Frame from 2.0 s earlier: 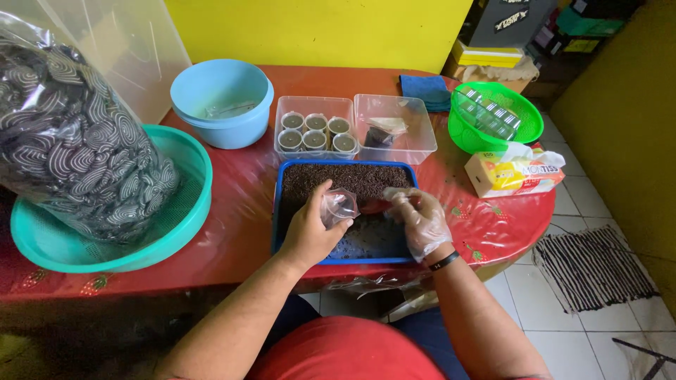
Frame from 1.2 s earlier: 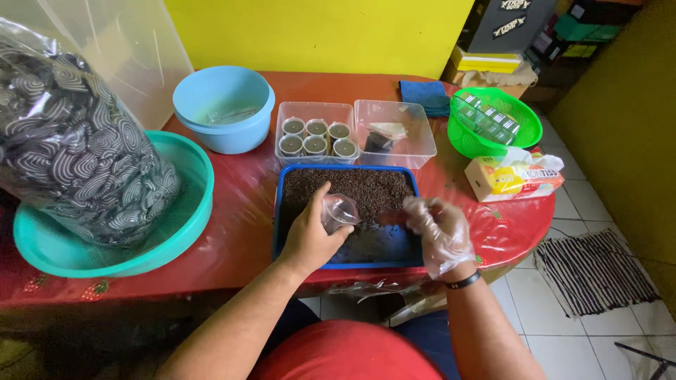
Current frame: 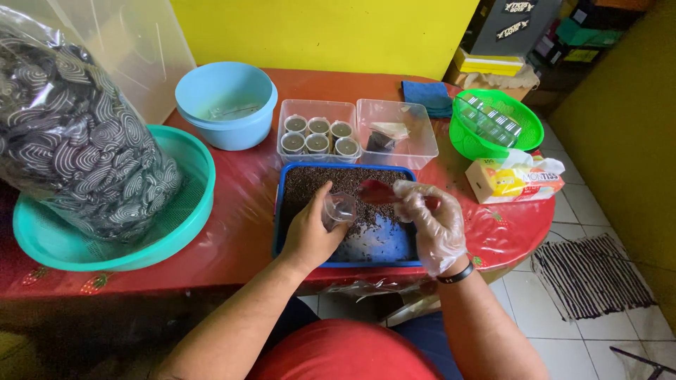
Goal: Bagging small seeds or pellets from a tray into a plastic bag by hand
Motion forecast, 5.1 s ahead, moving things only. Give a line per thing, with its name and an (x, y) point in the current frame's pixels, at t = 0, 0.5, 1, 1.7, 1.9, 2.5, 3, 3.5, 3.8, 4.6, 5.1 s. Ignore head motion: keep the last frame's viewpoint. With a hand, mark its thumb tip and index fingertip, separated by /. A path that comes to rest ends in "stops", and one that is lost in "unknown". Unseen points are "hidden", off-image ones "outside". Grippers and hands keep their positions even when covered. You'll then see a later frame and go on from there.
red plastic spoon: (384, 193) (392, 227) (385, 217) (386, 190) (388, 222) (382, 217) (382, 191) (382, 229) (378, 224) (374, 195) (379, 228)
right hand: (409, 194)/(399, 194) (408, 209)/(402, 218) (394, 205)/(391, 211) (409, 194)/(399, 194) (405, 203)/(399, 211) (392, 204)/(390, 209) (404, 194)/(394, 194) (391, 205)/(388, 216) (386, 210)/(383, 215) (398, 201)/(392, 200) (390, 207)/(385, 214)

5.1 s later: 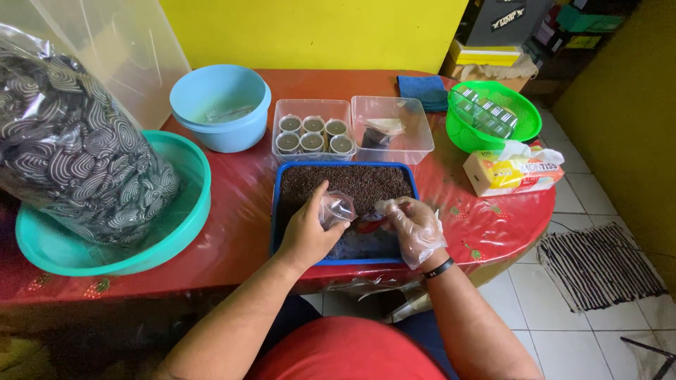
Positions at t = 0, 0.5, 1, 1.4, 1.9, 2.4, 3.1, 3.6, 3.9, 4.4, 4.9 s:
red plastic spoon: (375, 224) (372, 213) (371, 192) (373, 223) (371, 207) (375, 184) (377, 216) (382, 205) (377, 188) (377, 210) (370, 215)
right hand: (385, 202)/(380, 209) (383, 202)/(378, 205) (392, 197)/(389, 198) (388, 204)/(383, 213) (379, 203)/(375, 209) (395, 190)/(392, 191) (388, 204)/(384, 207) (395, 192)/(386, 195) (403, 187)/(391, 188) (392, 199)/(389, 203) (377, 208)/(375, 206)

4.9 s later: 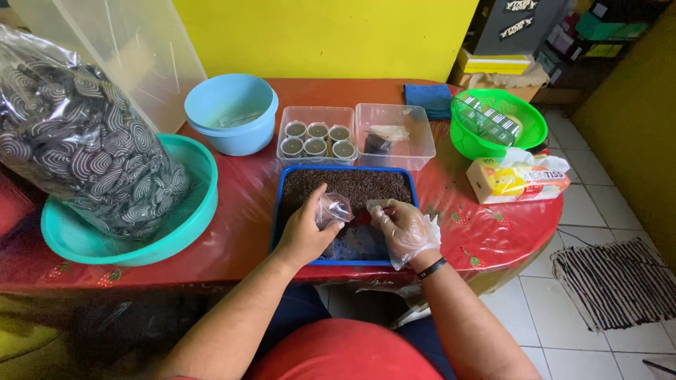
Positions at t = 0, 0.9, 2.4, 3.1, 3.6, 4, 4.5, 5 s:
red plastic spoon: (365, 217) (376, 197) (365, 192) (364, 220) (377, 191) (373, 190) (359, 238) (370, 211)
right hand: (373, 211)/(371, 209) (395, 194)/(390, 197) (390, 189)/(382, 194) (375, 202)/(372, 208) (403, 189)/(393, 187) (398, 188)/(390, 188) (368, 208)/(365, 220) (381, 196)/(376, 202)

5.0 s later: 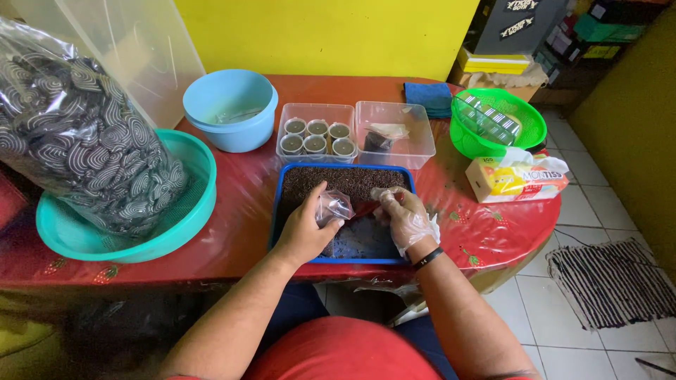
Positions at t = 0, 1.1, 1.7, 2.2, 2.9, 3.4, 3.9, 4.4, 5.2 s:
red plastic spoon: (370, 208) (362, 228) (373, 205) (357, 192) (373, 212) (380, 201) (362, 193) (380, 222) (382, 212)
right hand: (381, 193)/(376, 199) (379, 202)/(373, 209) (388, 191)/(382, 195) (375, 192)/(371, 190) (389, 194)/(385, 202) (396, 192)/(389, 194) (385, 190)/(376, 194) (390, 204)/(387, 211) (391, 200)/(389, 206)

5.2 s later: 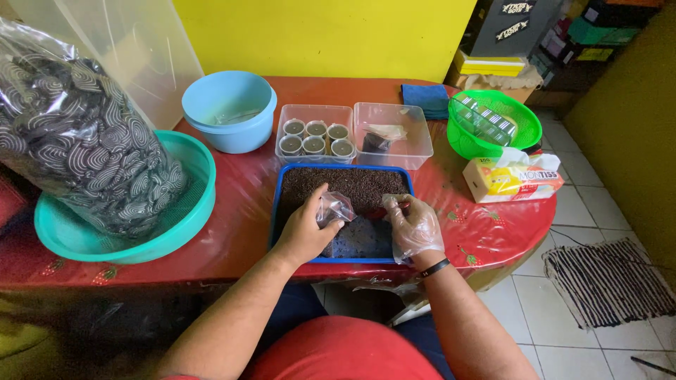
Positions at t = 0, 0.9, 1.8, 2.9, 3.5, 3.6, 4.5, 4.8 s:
red plastic spoon: (380, 213) (382, 211) (378, 209) (374, 220) (381, 201) (375, 193) (369, 213) (378, 203)
right hand: (390, 201)/(387, 206) (389, 200)/(388, 206) (390, 200)/(384, 203) (383, 200)/(381, 208) (400, 196)/(392, 195) (397, 193)/(387, 192) (380, 201)/(376, 205) (397, 193)/(389, 195)

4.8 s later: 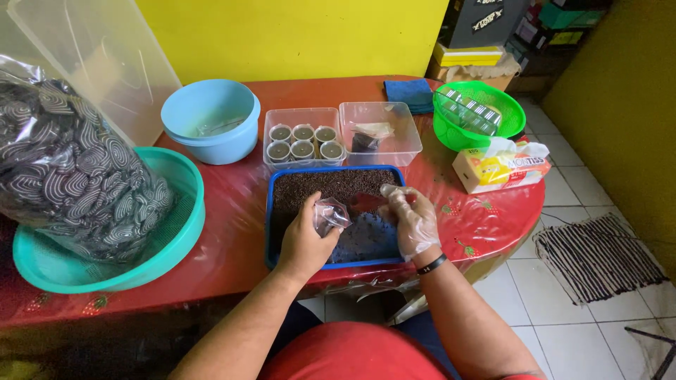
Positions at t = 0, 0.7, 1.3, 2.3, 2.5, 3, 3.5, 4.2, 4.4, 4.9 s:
red plastic spoon: (375, 202) (362, 225) (364, 214) (364, 219) (359, 226) (368, 209) (364, 196) (370, 211) (370, 209) (366, 202)
right hand: (393, 191)/(385, 193) (375, 199)/(369, 209) (368, 199)/(365, 205) (379, 196)/(374, 205) (369, 201)/(368, 210) (379, 191)/(373, 197) (386, 192)/(378, 197) (379, 196)/(376, 202) (382, 196)/(380, 198) (389, 195)/(382, 193)

